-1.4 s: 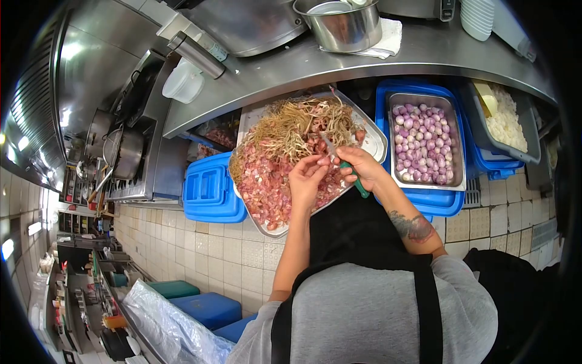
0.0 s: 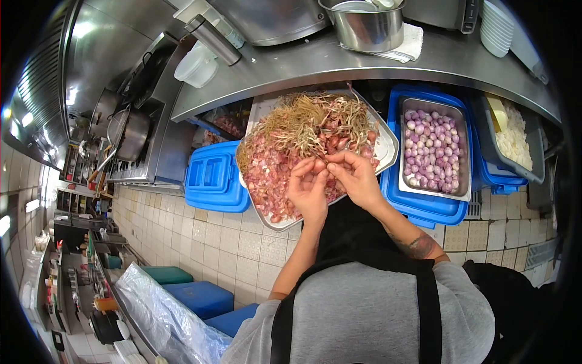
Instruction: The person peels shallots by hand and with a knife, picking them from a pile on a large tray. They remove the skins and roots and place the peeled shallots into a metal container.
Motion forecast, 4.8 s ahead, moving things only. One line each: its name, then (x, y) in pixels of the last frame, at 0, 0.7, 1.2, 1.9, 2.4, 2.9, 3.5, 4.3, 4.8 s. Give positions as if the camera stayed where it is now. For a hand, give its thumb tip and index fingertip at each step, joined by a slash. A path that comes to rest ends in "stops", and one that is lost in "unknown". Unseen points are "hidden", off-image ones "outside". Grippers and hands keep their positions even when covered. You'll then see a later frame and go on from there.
green-handled paring knife: (333, 164) (333, 155) (322, 173) (329, 177) (324, 176) (329, 167) (329, 163) (325, 168) (326, 167)
small shallot: (320, 166) (310, 164) (306, 170) (307, 173) (307, 173) (307, 165) stops
left hand: (323, 171)/(311, 161) (312, 169)/(305, 154) (311, 172)/(303, 158) (314, 175)/(304, 161) (315, 178)/(306, 162) (306, 171)/(299, 157) stops
right hand: (331, 166)/(326, 161) (333, 160)/(329, 146) (328, 175)/(317, 159) (332, 182)/(320, 161) (332, 181)/(320, 166) (331, 174)/(323, 156) (330, 170)/(320, 159) (327, 174)/(317, 160) (324, 174)/(316, 158)

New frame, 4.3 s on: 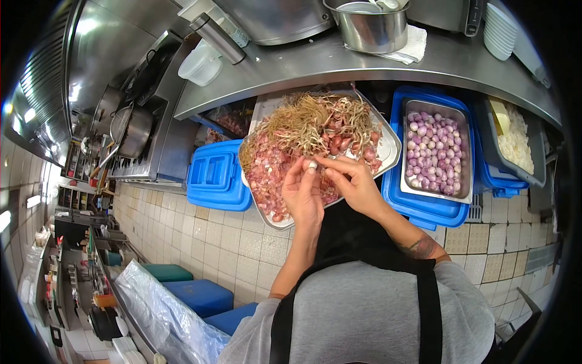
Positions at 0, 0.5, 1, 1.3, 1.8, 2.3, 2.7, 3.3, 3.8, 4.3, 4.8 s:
green-handled paring knife: (328, 167) (329, 167) (335, 157) (326, 172) (338, 155) (331, 160) (323, 173) (336, 155) (323, 175) (331, 164) (326, 170)
right hand: (330, 173)/(320, 159) (327, 173)/(319, 157) (333, 168)/(325, 158) (330, 176)/(318, 159) (340, 159)/(334, 146) (333, 165)/(325, 150) (326, 179)/(315, 163) (335, 161)/(328, 150) (325, 180)/(315, 165) (330, 171)/(323, 154) (327, 176)/(318, 160)

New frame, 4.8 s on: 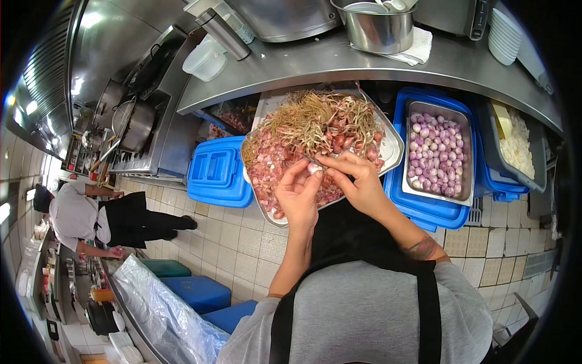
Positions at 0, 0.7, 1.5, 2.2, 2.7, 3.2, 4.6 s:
green-handled paring knife: (330, 167) (338, 157) (335, 171) (326, 172) (338, 159) (326, 172) (350, 155)
left hand: (317, 173)/(306, 159) (311, 170)/(302, 151) (316, 172)/(305, 154) (313, 173)/(304, 155) (313, 175)/(304, 155) (313, 176)/(304, 158) (321, 166)/(311, 148)
right hand: (331, 173)/(322, 157) (339, 155)/(328, 145) (336, 168)/(321, 160) (332, 181)/(323, 163) (338, 165)/(328, 153) (332, 180)/(320, 164) (348, 157)/(340, 140)

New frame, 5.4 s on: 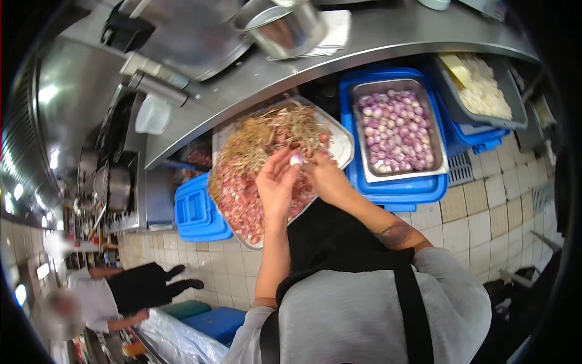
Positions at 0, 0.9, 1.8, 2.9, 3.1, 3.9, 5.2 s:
green-handled paring knife: (312, 163) (324, 149) (308, 158) (308, 175) (301, 165) (305, 177) (274, 193)
small shallot: hidden hidden (294, 160) (292, 169) (293, 169) (294, 175) (263, 192)
left hand: (298, 165)/(287, 149) (307, 155)/(307, 148) (297, 164)/(292, 155) (284, 174)/(284, 168) (291, 178)/(285, 166) (292, 180)/(287, 169) (266, 196)/(259, 185)
right hand: (309, 175)/(302, 164) (329, 156)/(323, 145) (305, 164)/(302, 157) (299, 162)/(298, 168) (300, 162)/(300, 166) (298, 165)/(296, 173) (274, 197)/(269, 187)

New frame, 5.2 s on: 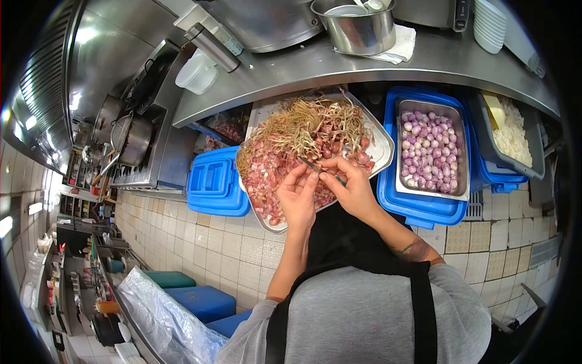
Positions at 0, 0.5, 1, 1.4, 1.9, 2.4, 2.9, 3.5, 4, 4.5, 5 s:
green-handled paring knife: (324, 173) (337, 179) (341, 152) (323, 170) (326, 169) (325, 166) (321, 175) (325, 166) (323, 174) (324, 172) (333, 156)
small shallot: (311, 170) (315, 170) (313, 168) (302, 165) (306, 165) (304, 165) (304, 174) (300, 165) (304, 168) (306, 171) (304, 165)
left hand: (313, 175)/(308, 163) (313, 176)/(312, 160) (317, 175)/(308, 155) (305, 171)/(294, 160) (306, 172)/(299, 158) (306, 171)/(301, 154) (309, 178)/(309, 161) (302, 169)/(296, 154) (307, 171)/(303, 158) (310, 175)/(305, 161) (305, 170)/(297, 154)
right hand: (323, 177)/(321, 166) (329, 166)/(325, 169) (337, 151)/(333, 145) (320, 180)/(312, 161) (324, 171)/(314, 162) (327, 171)/(317, 154) (326, 179)/(313, 165) (328, 172)/(319, 155) (325, 177)/(313, 162) (326, 178)/(314, 164) (332, 161)/(324, 149)

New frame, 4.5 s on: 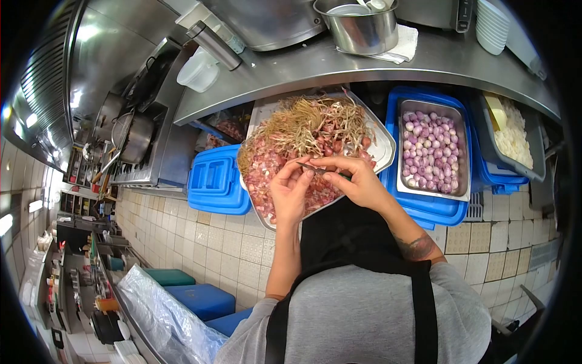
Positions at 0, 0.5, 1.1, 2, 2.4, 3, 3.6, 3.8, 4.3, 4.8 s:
green-handled paring knife: (326, 171) (335, 155) (334, 159) (335, 156) (324, 173) stops
right hand: (327, 177)/(316, 163) (334, 160)/(326, 148) (333, 162)/(323, 151) (333, 159)/(323, 149) (324, 178)/(313, 158) (324, 171)/(312, 157) (323, 179)/(311, 159) (324, 176)/(312, 162) (325, 177)/(313, 168) (326, 177)/(315, 161)

